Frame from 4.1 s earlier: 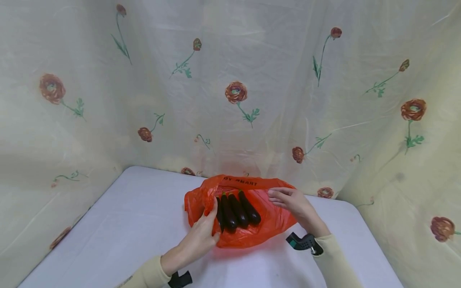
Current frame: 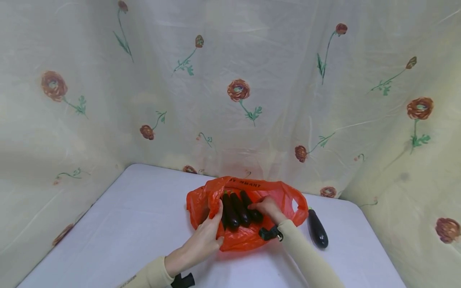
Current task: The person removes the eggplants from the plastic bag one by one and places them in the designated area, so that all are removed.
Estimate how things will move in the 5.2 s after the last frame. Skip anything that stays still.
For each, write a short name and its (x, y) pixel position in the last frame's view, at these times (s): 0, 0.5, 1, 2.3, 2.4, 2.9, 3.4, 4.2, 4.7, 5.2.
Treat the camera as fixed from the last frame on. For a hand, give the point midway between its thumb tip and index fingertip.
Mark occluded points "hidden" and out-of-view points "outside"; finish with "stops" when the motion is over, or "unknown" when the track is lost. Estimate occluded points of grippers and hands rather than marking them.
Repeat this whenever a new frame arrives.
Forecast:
dark purple eggplant: (252, 208) (253, 207) (254, 206) (255, 206) (256, 207) (259, 207) (260, 208) (264, 211) (267, 213) (269, 215)
right hand: (256, 202) (257, 202) (261, 199) (260, 200) (261, 200) (265, 201) (266, 202) (270, 204) (274, 206) (276, 209)

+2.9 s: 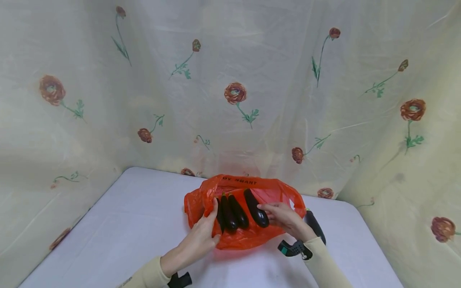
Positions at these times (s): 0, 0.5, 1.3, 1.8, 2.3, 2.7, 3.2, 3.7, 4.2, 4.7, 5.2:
dark purple eggplant: (256, 209) (258, 210) (261, 212) (264, 214) (266, 216) (269, 218) (274, 221) (286, 220) (297, 216) (310, 214) (322, 212)
right hand: (262, 202) (264, 203) (268, 206) (271, 208) (273, 210) (276, 212) (281, 214) (292, 214) (304, 211) (316, 209) (326, 209)

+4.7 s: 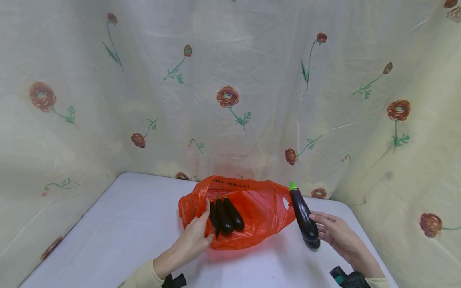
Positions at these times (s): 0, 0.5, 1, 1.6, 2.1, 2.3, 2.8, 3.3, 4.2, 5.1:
dark purple eggplant: (303, 214) (315, 212) (321, 213) (325, 216) (328, 220) (328, 221) (328, 226) (327, 228) (325, 232) (326, 232)
right hand: (309, 209) (319, 209) (324, 209) (328, 212) (331, 215) (331, 216) (331, 221) (331, 223) stops

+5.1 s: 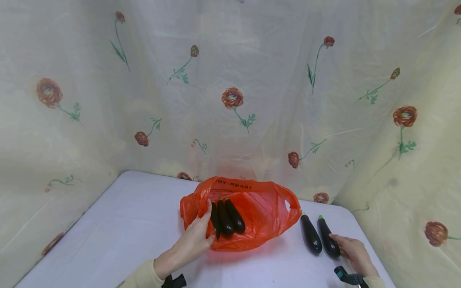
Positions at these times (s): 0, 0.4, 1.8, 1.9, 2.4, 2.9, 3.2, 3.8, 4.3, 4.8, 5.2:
right hand: (331, 230) (332, 230) (335, 217) (334, 216) (331, 208) (322, 203) (316, 196) (306, 191) (294, 187) (281, 187) (270, 190)

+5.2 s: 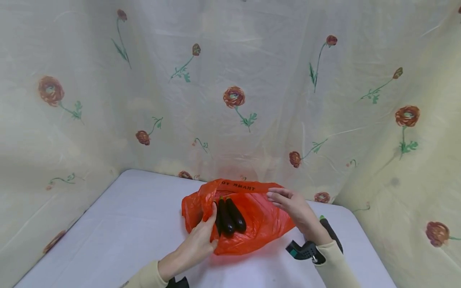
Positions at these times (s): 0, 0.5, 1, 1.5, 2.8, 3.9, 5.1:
right hand: (271, 189) (266, 189) (259, 191) (253, 194) (248, 204) (241, 211) (246, 206)

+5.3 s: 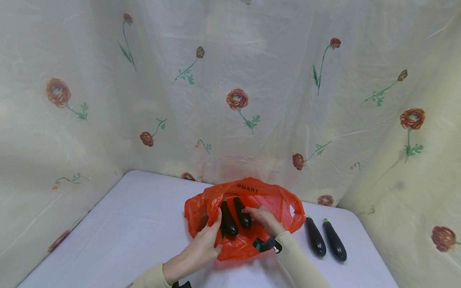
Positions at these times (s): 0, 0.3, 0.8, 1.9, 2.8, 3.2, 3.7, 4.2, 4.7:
dark purple eggplant: (243, 214) (243, 214) (244, 214) (249, 217) (260, 221) (263, 221) (270, 222) (281, 221) (296, 221)
right hand: (251, 207) (249, 207) (250, 206) (257, 208) (267, 213) (271, 214) (278, 215) (288, 214) (301, 215)

